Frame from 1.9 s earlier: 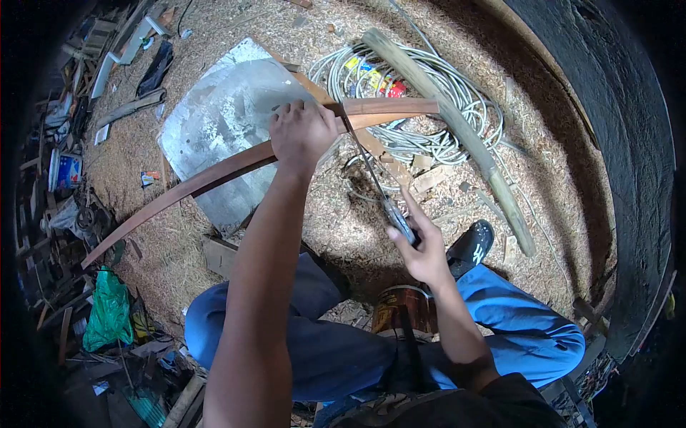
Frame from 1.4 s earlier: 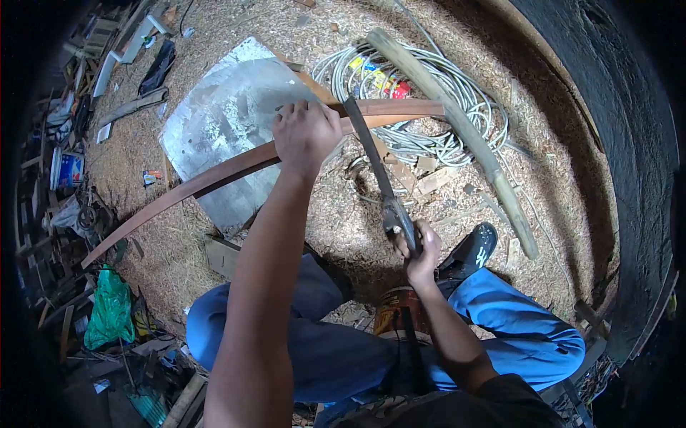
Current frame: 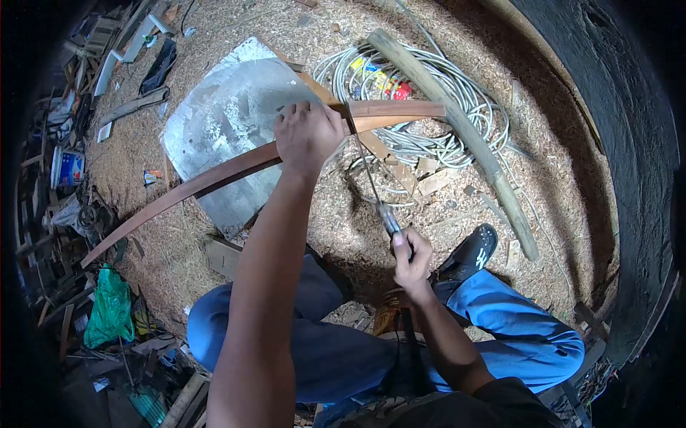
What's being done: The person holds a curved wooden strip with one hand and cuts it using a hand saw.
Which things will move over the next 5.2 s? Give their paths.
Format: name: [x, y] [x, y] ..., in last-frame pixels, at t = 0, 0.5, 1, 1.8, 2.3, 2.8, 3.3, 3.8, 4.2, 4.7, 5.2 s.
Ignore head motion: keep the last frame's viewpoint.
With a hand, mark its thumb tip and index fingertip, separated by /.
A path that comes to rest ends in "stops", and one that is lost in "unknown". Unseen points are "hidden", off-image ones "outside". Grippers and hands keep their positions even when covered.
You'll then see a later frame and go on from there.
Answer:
hand saw: [374, 187] [371, 164] [366, 154] [366, 156] [364, 144] [364, 149] [372, 169] [374, 178] [367, 161] [372, 174] [375, 185]
right hand: [396, 233]/[400, 248] [399, 205]/[402, 225] [392, 197]/[394, 217] [393, 194]/[396, 214] [390, 185]/[394, 207] [391, 187]/[392, 212] [397, 209]/[396, 230] [408, 223]/[399, 241] [405, 207]/[391, 224] [408, 222]/[394, 237] [401, 225]/[395, 244]

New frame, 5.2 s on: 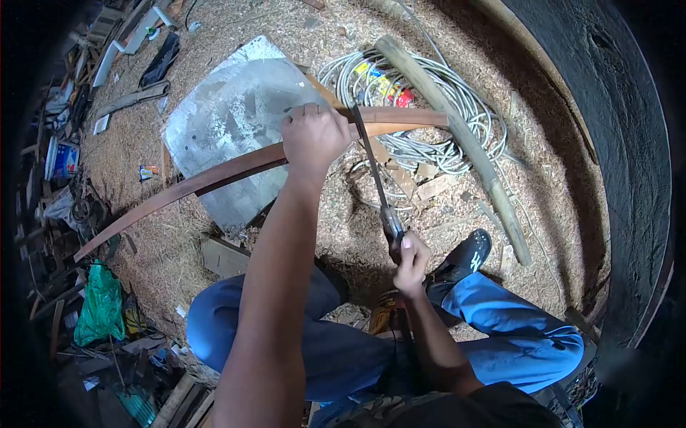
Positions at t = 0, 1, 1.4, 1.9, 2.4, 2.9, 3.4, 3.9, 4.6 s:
hand saw: [379, 188] [375, 185] [378, 183] [379, 180] [375, 172] [376, 169] [371, 153] [371, 153] [381, 192]
right hand: [404, 228]/[398, 246] [397, 224]/[399, 244] [403, 228]/[402, 251] [403, 222]/[403, 244] [396, 221]/[396, 242] [397, 207]/[398, 230] [390, 191]/[394, 215] [391, 194]/[395, 216] [397, 233]/[400, 249]

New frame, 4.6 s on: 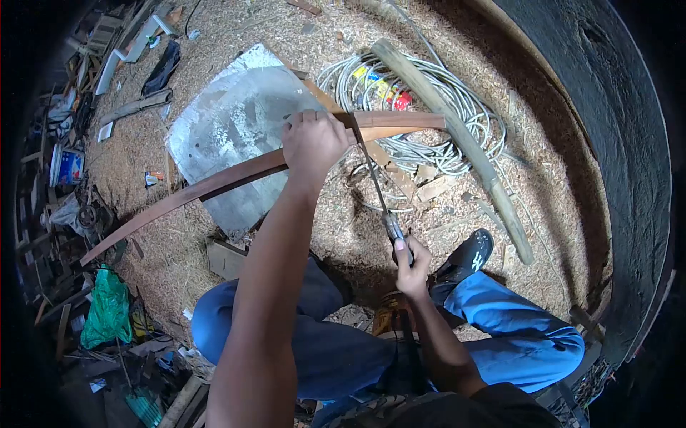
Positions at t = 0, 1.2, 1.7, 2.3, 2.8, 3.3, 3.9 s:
hand saw: [379, 195] [372, 168] [373, 172] [379, 195] [377, 181] [373, 170] [365, 149]
right hand: [396, 235]/[400, 251] [396, 211]/[392, 227] [394, 219]/[393, 235] [402, 239]/[403, 256] [400, 223]/[404, 242] [395, 208]/[397, 227] [386, 192]/[388, 214]

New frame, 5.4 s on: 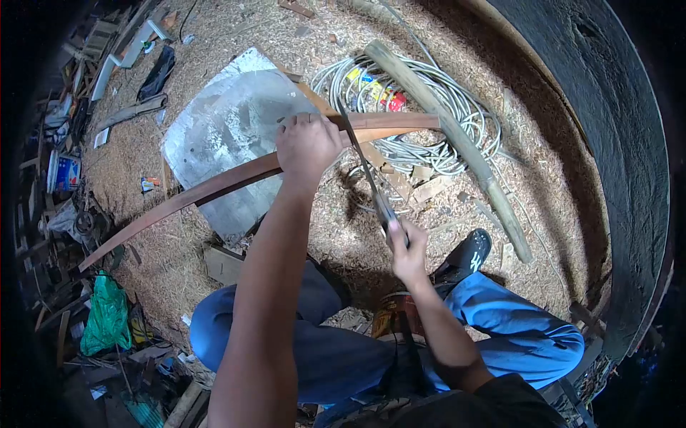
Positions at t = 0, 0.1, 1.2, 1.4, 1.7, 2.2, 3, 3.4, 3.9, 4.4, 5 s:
hand saw: [369, 175] [376, 194] [366, 170] [371, 188] [363, 162] [364, 161] [368, 173] [373, 192] [370, 176] [368, 165] [367, 172]
right hand: [392, 218]/[395, 240] [396, 230]/[399, 251] [388, 213]/[394, 231] [394, 230]/[398, 248] [384, 202]/[389, 220] [387, 198]/[388, 219] [388, 210]/[390, 228] [395, 234]/[397, 252] [393, 216]/[394, 236] [392, 204]/[392, 225] [387, 210]/[390, 230]

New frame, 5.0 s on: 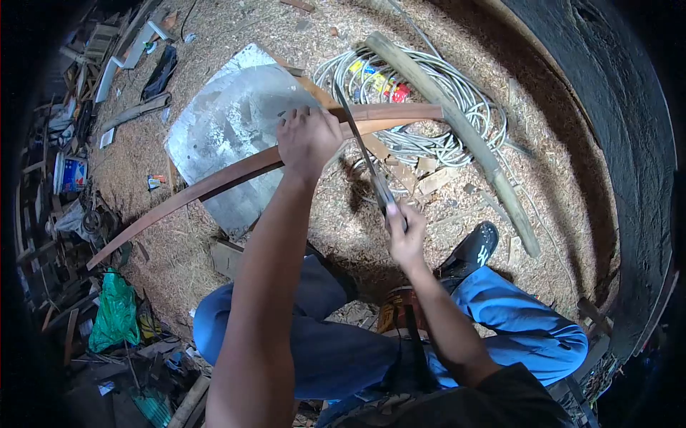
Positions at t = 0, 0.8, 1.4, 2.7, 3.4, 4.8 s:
hand saw: [369, 164] [365, 155] [371, 170] [364, 158] [381, 197] [450, 157]
right hand: [389, 203]/[393, 223] [387, 197]/[392, 215] [392, 214]/[395, 231] [384, 198]/[386, 216] [404, 242]/[404, 256] [483, 208]/[452, 209]

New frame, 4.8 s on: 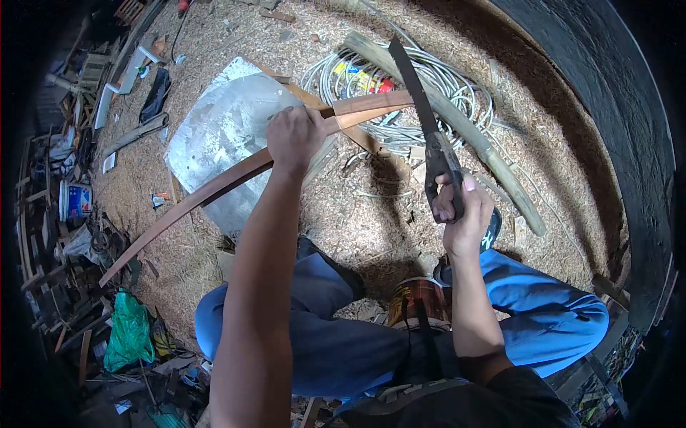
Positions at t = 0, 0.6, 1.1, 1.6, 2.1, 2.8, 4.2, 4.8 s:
curved wooden strip: [251, 164] [241, 164] [242, 164] [240, 166] [246, 154] [251, 164] [237, 183] [235, 192]
hand saw: [430, 131] [439, 138] [424, 153] [374, 167] [389, 153] [374, 172] [357, 159] [353, 161]
left hand: [309, 107]/[302, 118] [320, 100]/[305, 120] [319, 96]/[304, 114] [320, 99]/[304, 117] [320, 89]/[305, 103] [322, 105]/[312, 113] [308, 126]/[302, 129] [300, 111]/[297, 126]
right hand: [470, 175]/[440, 182] [483, 195]/[445, 194] [472, 209]/[432, 208] [407, 205]/[390, 213] [424, 193]/[403, 204] [406, 209]/[396, 221] [395, 201]/[394, 215] [386, 202]/[379, 218]

